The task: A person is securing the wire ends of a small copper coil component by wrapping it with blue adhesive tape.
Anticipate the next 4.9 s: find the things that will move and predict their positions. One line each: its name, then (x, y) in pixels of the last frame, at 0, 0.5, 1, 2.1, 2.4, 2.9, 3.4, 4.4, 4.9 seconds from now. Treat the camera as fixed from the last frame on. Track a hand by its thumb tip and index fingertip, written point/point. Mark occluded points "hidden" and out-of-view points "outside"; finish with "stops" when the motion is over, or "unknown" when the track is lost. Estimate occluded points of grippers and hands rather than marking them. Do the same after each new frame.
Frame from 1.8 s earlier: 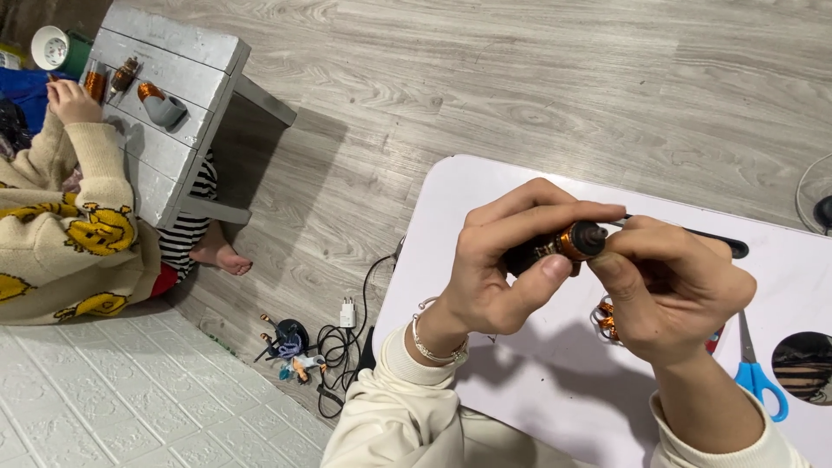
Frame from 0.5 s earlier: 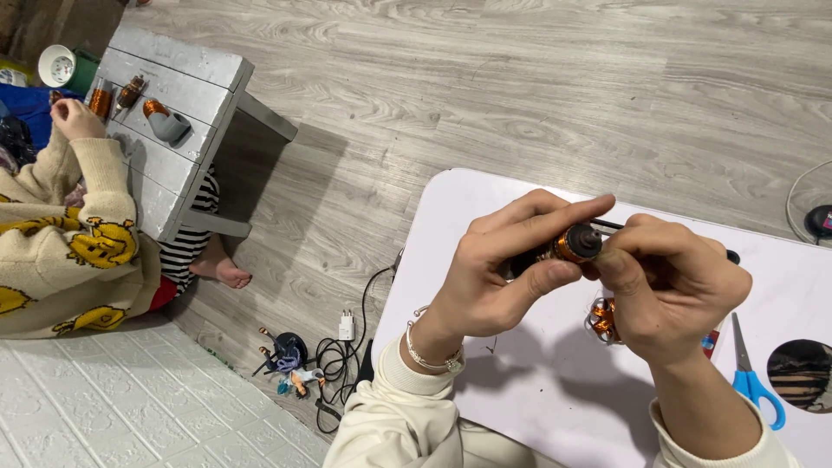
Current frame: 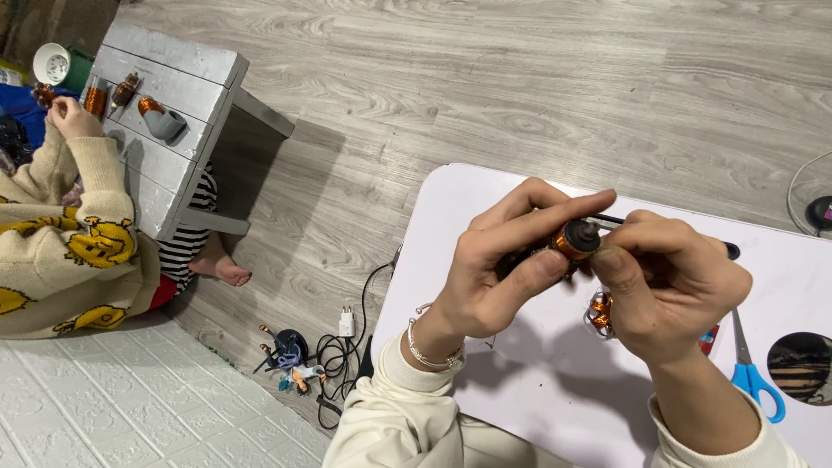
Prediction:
black cylindrical component with copper coil: (556, 247) (553, 250) (541, 262) (551, 259) (554, 253) (539, 262) (539, 260) (572, 251) (552, 265)
left hand: (563, 255)/(598, 200) (553, 269)/(596, 221) (549, 287)/(583, 250) (542, 271)/(587, 237) (549, 267)/(602, 223) (549, 291)/(591, 245) (554, 282)/(592, 239) (569, 257)/(613, 214) (556, 288)/(598, 252)
right hand: (597, 252)/(607, 250) (589, 259)/(602, 254) (577, 268)/(594, 263) (582, 268)/(599, 263) (586, 265)/(602, 257) (577, 271)/(593, 262) (569, 271)/(581, 266) (593, 261)/(607, 260) (588, 276)/(600, 272)

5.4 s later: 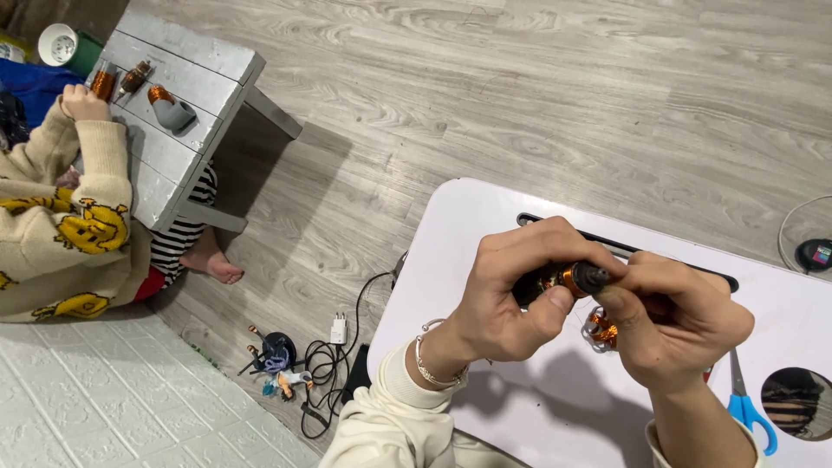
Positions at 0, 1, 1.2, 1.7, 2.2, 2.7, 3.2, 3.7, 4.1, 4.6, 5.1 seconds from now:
black cylindrical component with copper coil: (562, 281) (583, 270) (593, 265) (579, 270) (562, 272) (555, 279) (564, 276) (559, 277) (551, 282) (560, 272) (567, 267)
left hand: (567, 304)/(610, 271) (585, 291)/(636, 227) (595, 274)/(624, 228) (573, 277)/(626, 241) (571, 296)/(602, 256) (567, 305)/(598, 266) (568, 293)/(609, 261) (566, 302)/(608, 265) (565, 315)/(597, 277) (571, 293)/(604, 259) (560, 274)/(612, 251)
right hand: (600, 294)/(614, 281) (614, 279)/(629, 278) (619, 276)/(634, 276) (610, 282)/(624, 276) (606, 280)/(622, 277) (601, 289)/(614, 283) (601, 299)/(619, 292) (605, 296)/(621, 288) (598, 296)/(615, 290) (599, 285)/(615, 278) (591, 282)/(609, 266)

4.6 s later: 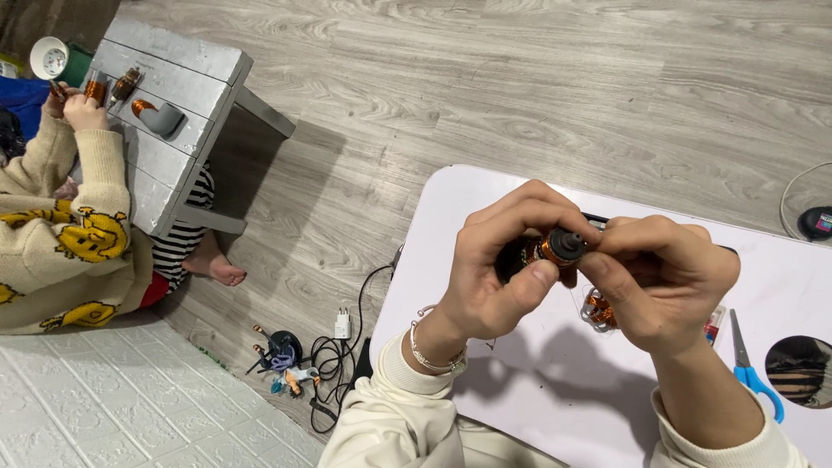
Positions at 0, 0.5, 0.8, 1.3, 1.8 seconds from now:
black cylindrical component with copper coil: (545, 252) (551, 246) (547, 251) (543, 255) (554, 238)
left hand: (552, 271)/(586, 235) (541, 252)/(593, 227) (547, 267)/(598, 227) (547, 275)/(595, 233) (555, 256)/(600, 201)

